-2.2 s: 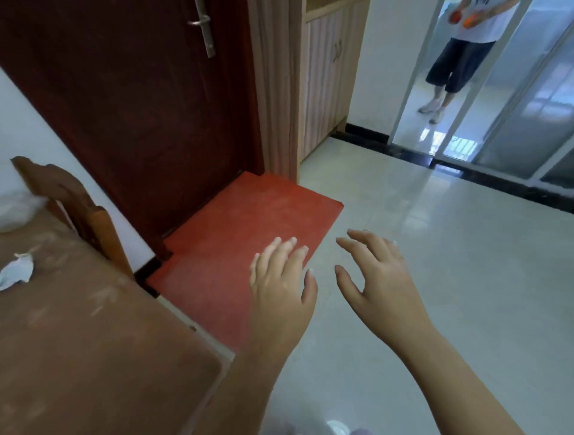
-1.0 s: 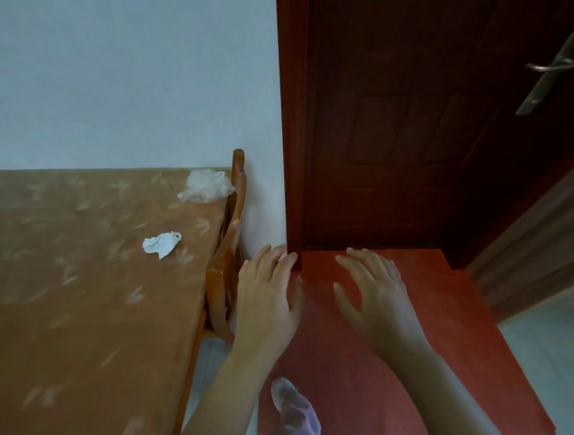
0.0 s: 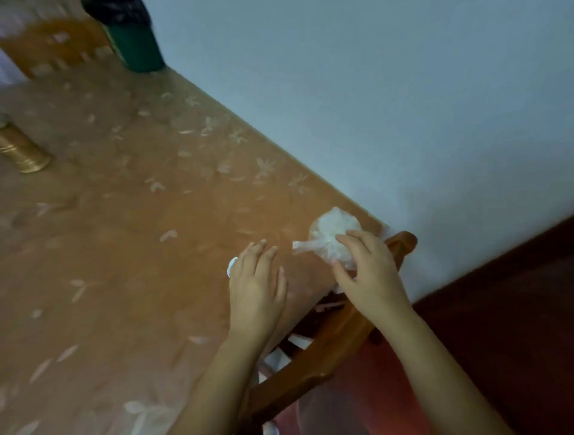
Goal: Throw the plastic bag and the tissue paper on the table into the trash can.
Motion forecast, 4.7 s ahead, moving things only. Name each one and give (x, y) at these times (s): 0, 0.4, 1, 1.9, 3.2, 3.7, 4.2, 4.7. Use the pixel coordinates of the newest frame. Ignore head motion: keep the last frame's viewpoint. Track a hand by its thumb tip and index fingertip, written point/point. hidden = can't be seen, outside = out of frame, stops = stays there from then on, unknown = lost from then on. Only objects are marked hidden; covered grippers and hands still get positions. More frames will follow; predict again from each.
crumpled white tissue paper: (232, 265) (232, 265) (242, 272) (248, 260) outside hidden hidden hidden
translucent plastic bag: (332, 236) (326, 235) (333, 236) (314, 255) outside outside outside outside
left hand: (278, 266)/(273, 250) (267, 266)/(257, 256) (265, 280)/(255, 268) (253, 263)/(252, 259) outside unknown
right hand: (334, 260)/(337, 239) (322, 231)/(328, 214) (311, 249)/(317, 221) (306, 250)/(304, 237) outside unknown

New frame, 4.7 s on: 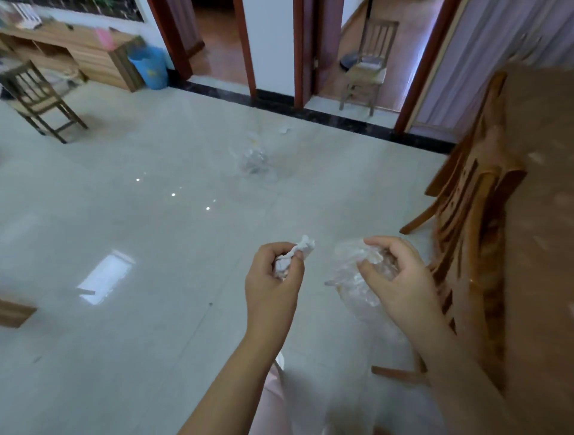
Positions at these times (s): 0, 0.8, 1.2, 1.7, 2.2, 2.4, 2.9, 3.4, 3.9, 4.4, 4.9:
crumpled white tissue paper: (293, 257) (318, 69) (366, 18) outside outside outside outside outside outside outside outside
translucent plastic bag: (361, 280) (357, 91) (395, 36) outside outside outside outside outside outside outside outside
left hand: (296, 252)/(299, 251) (322, 70)/(323, 65) (367, 21)/(371, 13) outside outside outside outside outside outside outside outside
right hand: (358, 262)/(361, 242) (358, 74)/(367, 64) (397, 21)/(404, 16) outside outside outside outside outside outside outside outside

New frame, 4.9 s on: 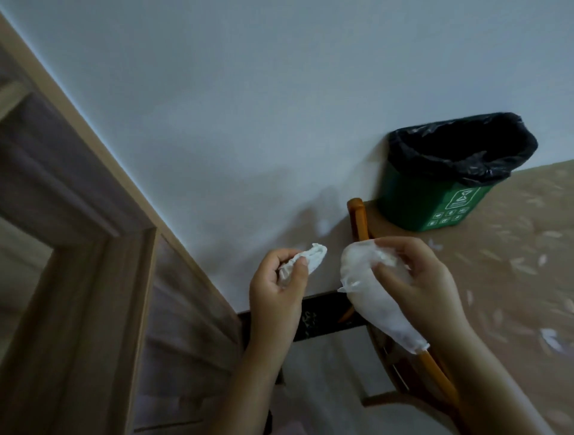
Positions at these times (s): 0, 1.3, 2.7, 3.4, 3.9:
crumpled white tissue paper: (302, 261) (438, 118) (420, 115) (450, 142) (447, 139)
translucent plastic bag: (377, 291) (498, 145) (456, 141) (465, 142) (465, 142)
left hand: (303, 258)/(308, 258) (440, 118)/(446, 111) (420, 117)/(427, 109) (450, 149)/(454, 141) (447, 146)/(448, 138)
right hand: (373, 264)/(374, 243) (514, 138)/(525, 114) (461, 141)/(476, 131) (459, 170)/(477, 160) (461, 168)/(477, 158)

